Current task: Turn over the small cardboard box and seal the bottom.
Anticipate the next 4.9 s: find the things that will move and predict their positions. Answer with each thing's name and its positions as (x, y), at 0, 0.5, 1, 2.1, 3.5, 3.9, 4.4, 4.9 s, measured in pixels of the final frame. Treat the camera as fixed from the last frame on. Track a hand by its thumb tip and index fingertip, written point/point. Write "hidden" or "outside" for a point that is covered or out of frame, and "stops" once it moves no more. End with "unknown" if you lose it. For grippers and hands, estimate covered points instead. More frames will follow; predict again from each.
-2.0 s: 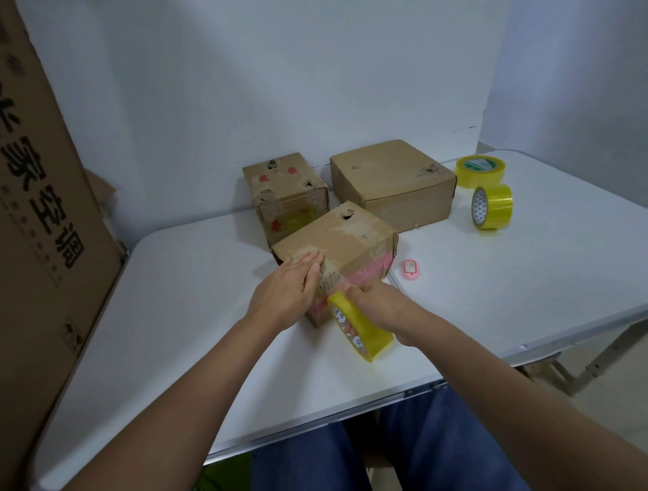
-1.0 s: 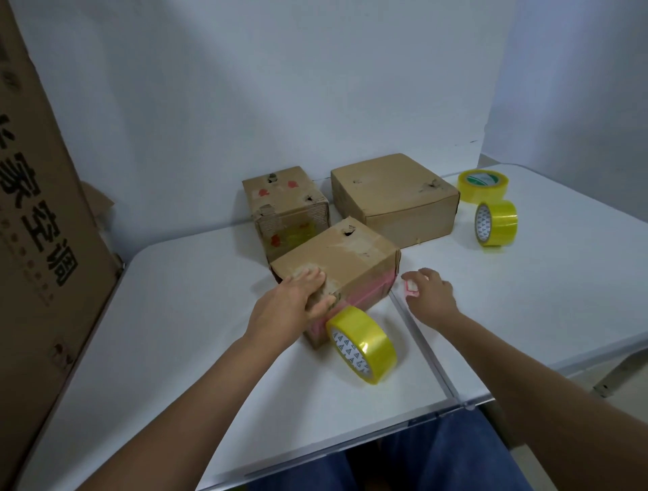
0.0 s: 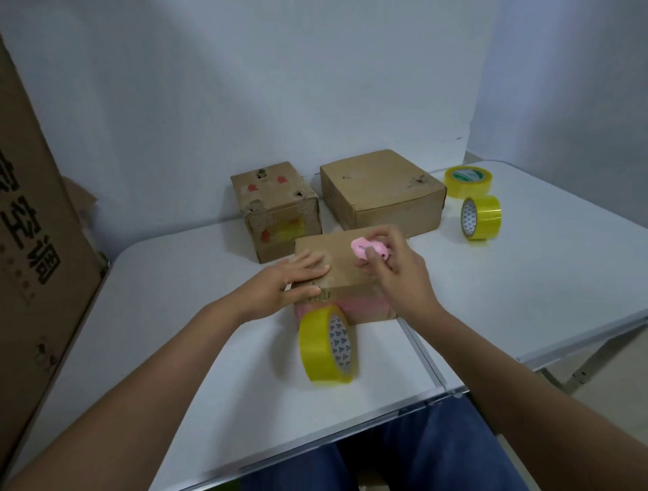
small cardboard box with pink label: (346, 271) (361, 262) stops
yellow packing tape roll: (326, 344) (326, 344) (316, 328) (317, 353) (313, 356) (313, 352) (257, 313) (255, 306)
pink mini box cutter: (370, 249) (340, 255) (337, 256) (340, 258) (353, 246) hidden hidden hidden
left hand: (317, 290)/(329, 266) (278, 261)/(287, 271) (329, 299)/(318, 301) (324, 304)/(326, 314) (326, 309)/(326, 315) (320, 307)/(317, 311) (234, 322)/(238, 313) (218, 311)/(222, 311)
right hand: (372, 247)/(366, 240) (323, 268)/(328, 259) (322, 276)/(327, 259) (327, 274)/(327, 259) (347, 243)/(345, 239) (321, 275)/(320, 254) stops

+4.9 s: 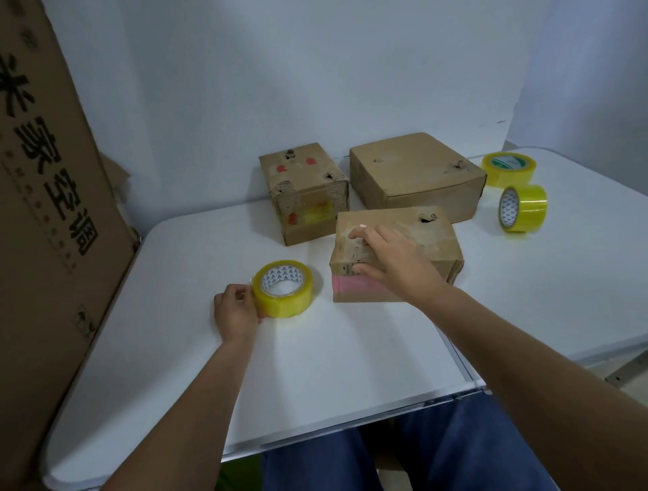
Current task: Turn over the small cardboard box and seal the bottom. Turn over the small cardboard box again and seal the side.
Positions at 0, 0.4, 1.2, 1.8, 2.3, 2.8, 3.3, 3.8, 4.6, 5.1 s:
small cardboard box with pink label: (397, 252) (397, 250) (396, 252) (398, 254) (397, 249) (399, 251) (400, 254) (366, 266) (375, 266) (371, 263)
yellow packing tape roll: (282, 289) (290, 279) (252, 269) stops
pink mini box cutter: hidden (362, 235) (361, 234) (377, 243) (377, 241) (384, 232) (395, 227) (441, 244) (449, 268) (455, 284)
left hand: (245, 291)/(249, 291) (253, 260)/(256, 266) (243, 298)/(219, 297) (366, 264)/(377, 276) (356, 272)/(372, 278) (359, 259)/(367, 247) (366, 268)/(368, 233) (390, 302)/(375, 246) (347, 293)/(335, 239) (344, 296)/(327, 241)
right hand: (355, 265)/(352, 237) (366, 279)/(356, 244) (360, 277)/(351, 242) (369, 242)/(362, 234) (372, 241)/(364, 232) (383, 238)/(372, 226) (387, 227)/(377, 219) (430, 242)/(423, 232) (448, 265)/(436, 245) (333, 253)/(340, 260)

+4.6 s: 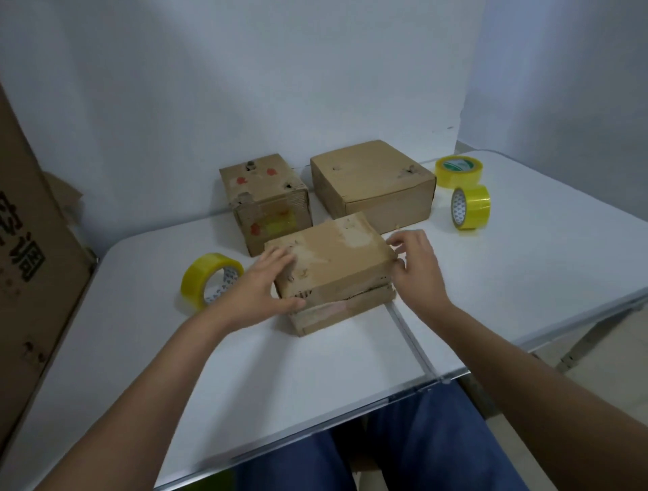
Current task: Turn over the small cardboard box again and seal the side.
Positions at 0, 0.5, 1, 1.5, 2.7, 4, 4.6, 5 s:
yellow packing tape roll: (213, 282) (213, 282) (213, 282) (213, 282) (213, 282) (295, 260) (339, 325) (341, 327)
pink mini box cutter: (406, 270) (415, 283) stops
left hand: (307, 300)/(293, 248) (304, 303)/(287, 251) (294, 278)/(295, 271) (296, 273)/(294, 275) (253, 266)/(237, 246) (268, 242)/(277, 221) (324, 279)/(321, 243) (326, 276)/(324, 256)
right hand: (403, 266)/(389, 247) (292, 262)/(299, 268) (302, 278)/(301, 276) (298, 269)/(301, 270) (312, 253)/(310, 246) (318, 211)/(299, 241) (328, 282)/(319, 286) (326, 288)/(315, 288)

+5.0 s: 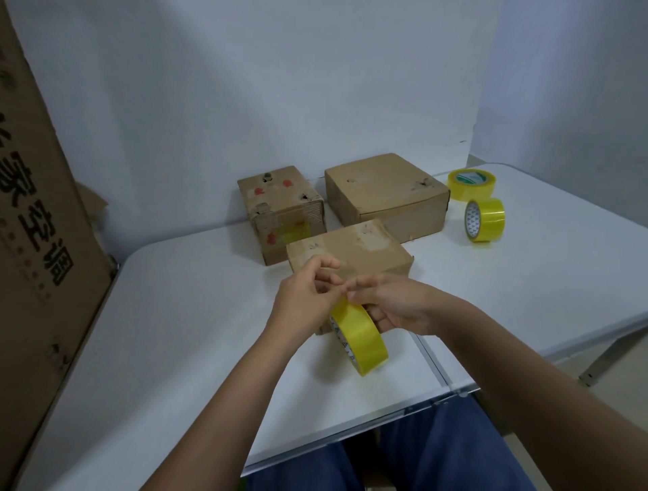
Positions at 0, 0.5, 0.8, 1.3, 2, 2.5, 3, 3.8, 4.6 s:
yellow packing tape roll: (358, 335) (353, 332) (353, 329) (354, 337) (348, 340) (354, 350) (347, 347) (345, 349) (349, 353)
left hand: (344, 285)/(342, 265) (332, 270)/(331, 264) (325, 269)/(320, 259) (337, 286)/(330, 291) (312, 277)/(305, 283) (306, 239)/(300, 245) (309, 249)/(302, 255) (284, 242)/(299, 242) (309, 272)/(318, 258)
right hand: (344, 296)/(333, 296) (342, 291)/(336, 287) (337, 282)/(337, 290) (338, 288)/(339, 299) (333, 320)/(326, 338) (336, 306)/(326, 329) (333, 306)/(320, 320) (332, 309)/(322, 322) (334, 308)/(327, 321)

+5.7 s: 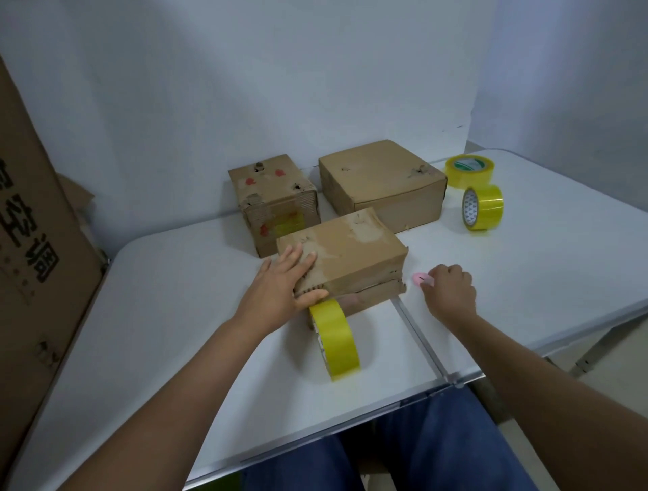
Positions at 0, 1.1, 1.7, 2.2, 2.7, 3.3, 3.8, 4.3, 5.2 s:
small cardboard box with pink label: (342, 263) (364, 264) stops
yellow packing tape roll: (334, 338) (334, 338) (325, 337) (316, 352) (317, 354) (315, 354) (317, 348) (234, 287) (225, 292)
pink mini box cutter: (423, 279) (333, 247) (332, 242) (333, 241) (340, 279) (345, 284) (338, 235) stops
left hand: (330, 293)/(311, 249) (287, 284)/(295, 294) (325, 296)/(330, 311) (323, 298)/(329, 313) (322, 303)/(322, 312) (321, 304)/(316, 312) (308, 303)/(309, 311) (219, 316)/(215, 321) (326, 285)/(334, 288)
right hand: (424, 280)/(436, 278) (318, 282)/(319, 260) (318, 275)/(322, 255) (319, 268)/(322, 255) (332, 278)/(332, 274) (342, 285)/(346, 287) (321, 266)/(327, 255) (317, 274)/(329, 256) (316, 272)/(329, 255)

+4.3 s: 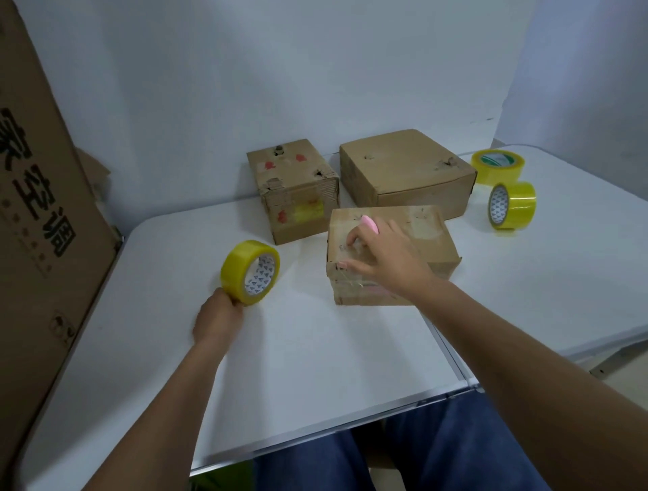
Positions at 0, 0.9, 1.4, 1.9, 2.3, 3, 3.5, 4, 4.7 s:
small cardboard box with pink label: (392, 253) (391, 254) (390, 254) (391, 254) (391, 255) (380, 235) (359, 230) (372, 235) (343, 262)
pink mini box cutter: (370, 225) (369, 225) (369, 225) (363, 236) (380, 228) (444, 222) (422, 217) (437, 226) (416, 254)
left hand: (234, 301)/(229, 306) (349, 276)/(356, 279) (334, 280)/(343, 290) (324, 282)/(326, 291) (347, 274)/(347, 231) (361, 257)/(349, 241) (361, 230)/(338, 214) (368, 243)/(344, 212) (339, 233)/(326, 213)
right hand: (339, 264)/(352, 246) (338, 262)/(352, 245) (338, 264)/(351, 245) (345, 281)/(358, 248) (362, 252)/(359, 241) (389, 205)/(405, 203) (371, 215)/(389, 207) (384, 228)/(404, 220) (403, 267)/(408, 231)

